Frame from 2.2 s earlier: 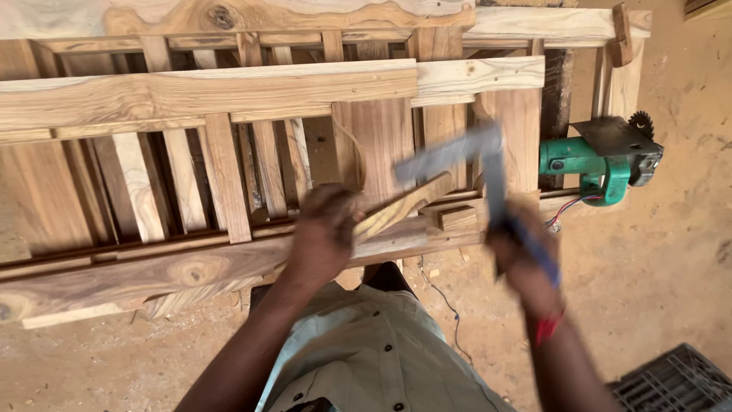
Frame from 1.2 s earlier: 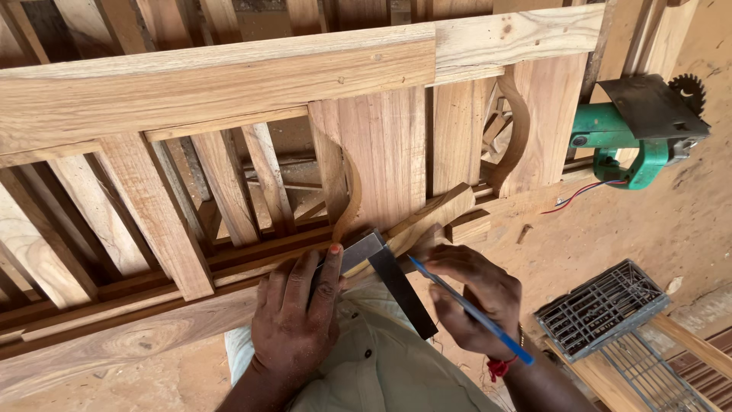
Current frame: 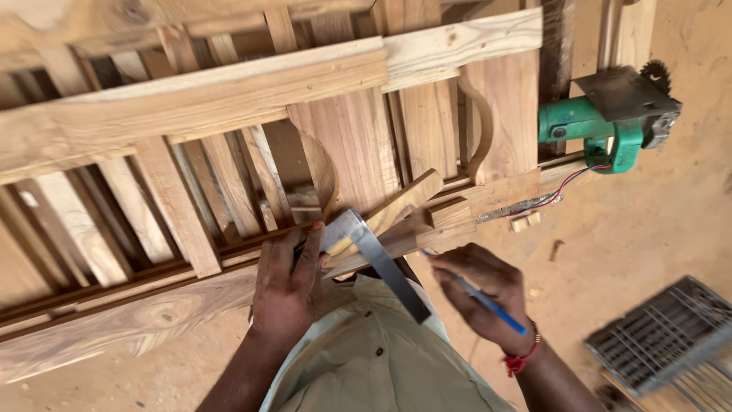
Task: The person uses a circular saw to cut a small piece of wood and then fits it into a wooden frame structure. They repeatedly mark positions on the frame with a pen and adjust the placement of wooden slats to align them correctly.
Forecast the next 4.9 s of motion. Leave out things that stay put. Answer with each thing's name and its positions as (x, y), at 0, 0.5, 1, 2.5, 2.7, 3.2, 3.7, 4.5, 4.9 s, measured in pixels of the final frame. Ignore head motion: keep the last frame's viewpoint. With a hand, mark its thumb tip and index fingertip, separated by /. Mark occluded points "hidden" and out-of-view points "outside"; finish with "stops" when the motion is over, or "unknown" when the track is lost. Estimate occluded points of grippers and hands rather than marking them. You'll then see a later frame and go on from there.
metal try square: (366, 243) (305, 68) (294, 82) stops
blue pen: (480, 298) (557, 277) (499, 197) (303, 239) (311, 239) (324, 226) (332, 221) (340, 223) (345, 222)
green circular saw: (612, 118) (612, 118) (612, 118) (570, 76) (598, 92) (545, 263) (473, 267) (477, 260) (479, 258)
short yellowish wooden slat: (375, 223) (352, 214) (352, 214) (355, 206) (364, 211) (355, 226) (345, 227) (352, 229) (356, 227)
left hand: (320, 263)/(319, 223) (273, 108)/(239, 78) (330, 238)/(306, 208) (338, 241)/(325, 216) (347, 243)/(332, 219) (357, 242)/(344, 218) (358, 238)/(349, 220) (367, 241)/(356, 220) (371, 240)/(360, 219)
right hand: (436, 272)/(433, 257) (511, 266)/(510, 250) (502, 231)/(501, 215) (600, 106)/(578, 103) (644, 99)/(641, 99) (601, 296)/(598, 272) (494, 290)/(502, 271) (498, 279)/(504, 261) (499, 277)/(507, 259)

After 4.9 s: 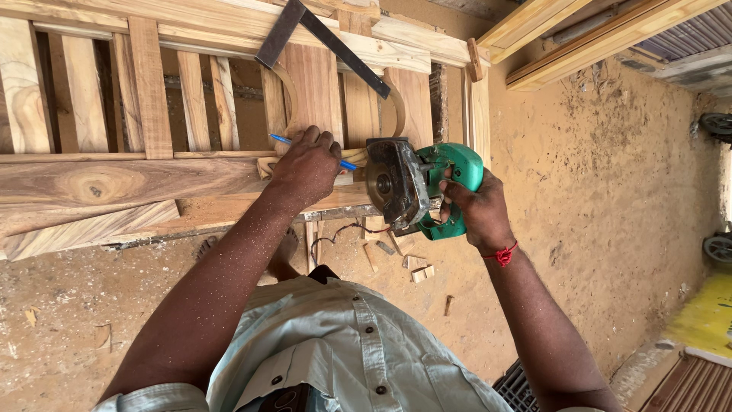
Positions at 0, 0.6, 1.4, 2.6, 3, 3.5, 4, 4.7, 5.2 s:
blue pen: (315, 152) (314, 151) (312, 152) (326, 186) (350, 203) (361, 193) (330, 193) (298, 137) (150, 143)
green circular saw: (421, 188) (418, 184) (412, 177) (492, 128) (449, 111) (443, 89) (435, 95) (488, 152) (488, 152)
short yellowish wooden slat: (320, 162) (319, 163) (315, 163) (340, 165) (357, 181) (372, 206) (346, 211) (329, 161) (229, 124)
left hand: (337, 170)/(327, 153) (332, 168)/(329, 150) (331, 170)/(327, 154) (343, 186)/(340, 156) (363, 201)/(350, 179) (380, 198)/(361, 188) (346, 202)/(338, 192) (313, 139)/(325, 132) (179, 139)/(175, 139)
right hand: (444, 184)/(448, 174) (441, 179)/(446, 169) (434, 172)/(438, 162) (531, 153)/(529, 154) (477, 136)/(476, 139) (476, 107)/(472, 109) (466, 122)/(460, 112) (436, 157)/(423, 153) (242, 158)/(242, 134)

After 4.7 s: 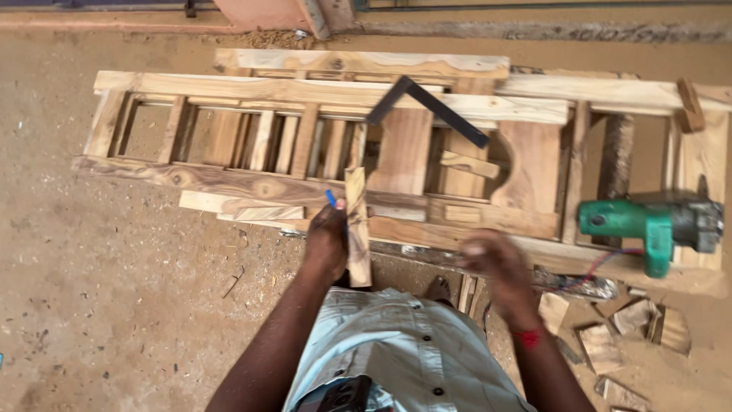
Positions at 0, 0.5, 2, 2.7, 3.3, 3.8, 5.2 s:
blue pen: (331, 200) (214, 177) (228, 153) (235, 150) (234, 148) (228, 148) (244, 153)
short yellowish wooden slat: (358, 227) (294, 186) (269, 157) (271, 156) (271, 154) (271, 157) (283, 165)
left hand: (340, 203)/(359, 203) (257, 187)/(263, 189) (256, 180)/(249, 188) (261, 173)/(255, 185) (260, 172)/(255, 184) (260, 174)/(251, 184) (269, 181)/(260, 189)
right hand: (479, 251)/(470, 245) (291, 208)/(302, 194) (271, 139)/(283, 143) (273, 136)/(282, 143) (274, 137)/(284, 143) (281, 140)/(285, 142) (288, 153)/(293, 158)

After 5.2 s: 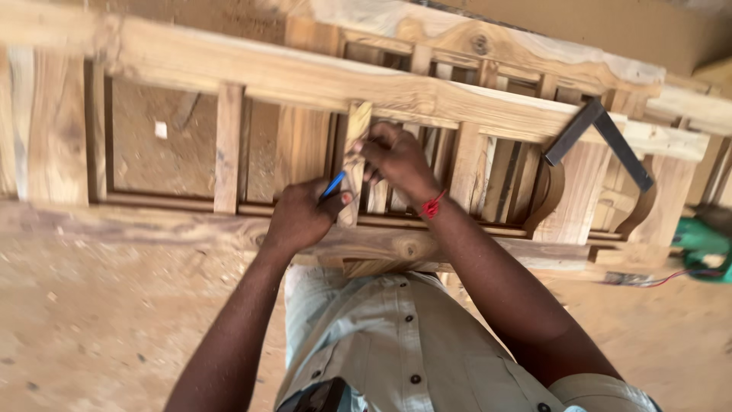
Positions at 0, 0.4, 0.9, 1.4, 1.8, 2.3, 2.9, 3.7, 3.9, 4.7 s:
blue pen: (333, 185) (370, 171) (353, 167) (349, 165) (342, 172) (424, 189) (526, 257) outside stops
green circular saw: (705, 244) (705, 244) (705, 244) (705, 244) (705, 244) (705, 244) (705, 244) (705, 244) (705, 244) outside
short yellowish wooden slat: (355, 162) (360, 151) (355, 149) (364, 149) (365, 158) (486, 151) (703, 244) (725, 304) outside (707, 274)
left hand: (350, 194)/(333, 202) (363, 184)/(349, 196) (361, 191)/(352, 193) (365, 198)/(345, 199) (361, 203)/(344, 206) (390, 214)/(399, 192) (471, 257)/(459, 230) outside outside outside/(704, 233)
right hand: (357, 143)/(359, 145) (360, 133)/(369, 132) (356, 144)/(360, 122) (364, 135)/(357, 121) (369, 136)/(356, 129) (467, 166)/(489, 116) (679, 249)/(722, 229) outside outside outside

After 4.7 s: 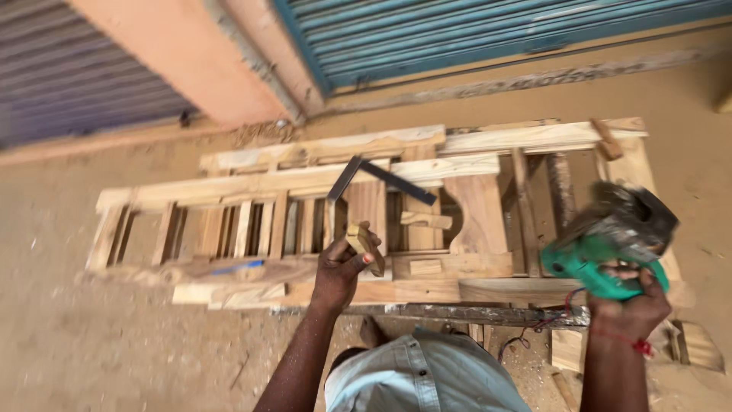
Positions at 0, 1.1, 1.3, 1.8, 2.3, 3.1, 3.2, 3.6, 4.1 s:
green circular saw: (612, 243) (469, 298) (469, 302) (468, 301) (464, 303) (464, 302) (463, 300) (467, 292) (559, 249)
short yellowish wooden slat: (366, 250) (392, 212) (388, 210) (382, 218) (375, 220) (378, 226) (377, 226) (383, 234) (392, 245)
left hand: (373, 252)/(368, 222) (388, 237)/(383, 212) (394, 244)/(381, 214) (402, 256)/(374, 216) (398, 257)/(371, 220) (402, 261)/(386, 232) (402, 259)/(391, 233) (400, 259)/(396, 237) (384, 260)/(390, 231)
right hand: (650, 272)/(646, 265) (533, 308)/(507, 301) (529, 313)/(503, 302) (523, 312)/(502, 310) (515, 311)/(497, 307) (514, 307)/(495, 295) (513, 305)/(495, 293) (519, 299)/(496, 285) (604, 286)/(588, 269)

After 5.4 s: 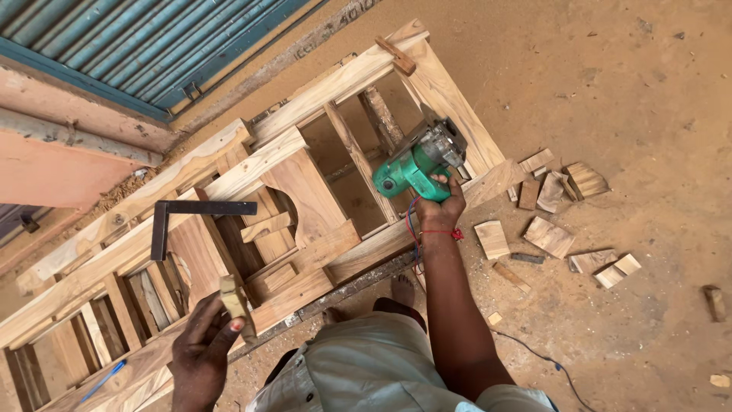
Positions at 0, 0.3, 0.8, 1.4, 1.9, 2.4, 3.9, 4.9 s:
green circular saw: (423, 158) (424, 161) (419, 167) (325, 238) (325, 238) (325, 238) hidden hidden
short yellowish wooden slat: (237, 307) (242, 298) (225, 300) (156, 307) (104, 279) (96, 296) (111, 287) (119, 286)
left hand: (236, 322)/(229, 296) (242, 309)/(231, 285) (223, 311)/(219, 285) (152, 292)/(140, 287) (117, 280)/(104, 281) (103, 289)/(88, 281) (117, 283)/(101, 274) (132, 281)/(110, 278)
right hand: (454, 178)/(449, 180) (467, 176)/(453, 174) (475, 179)/(462, 173) (449, 246)/(442, 250) (305, 316)/(302, 308) (175, 353)/(178, 339) (121, 340)/(113, 332) (123, 337)/(119, 330)

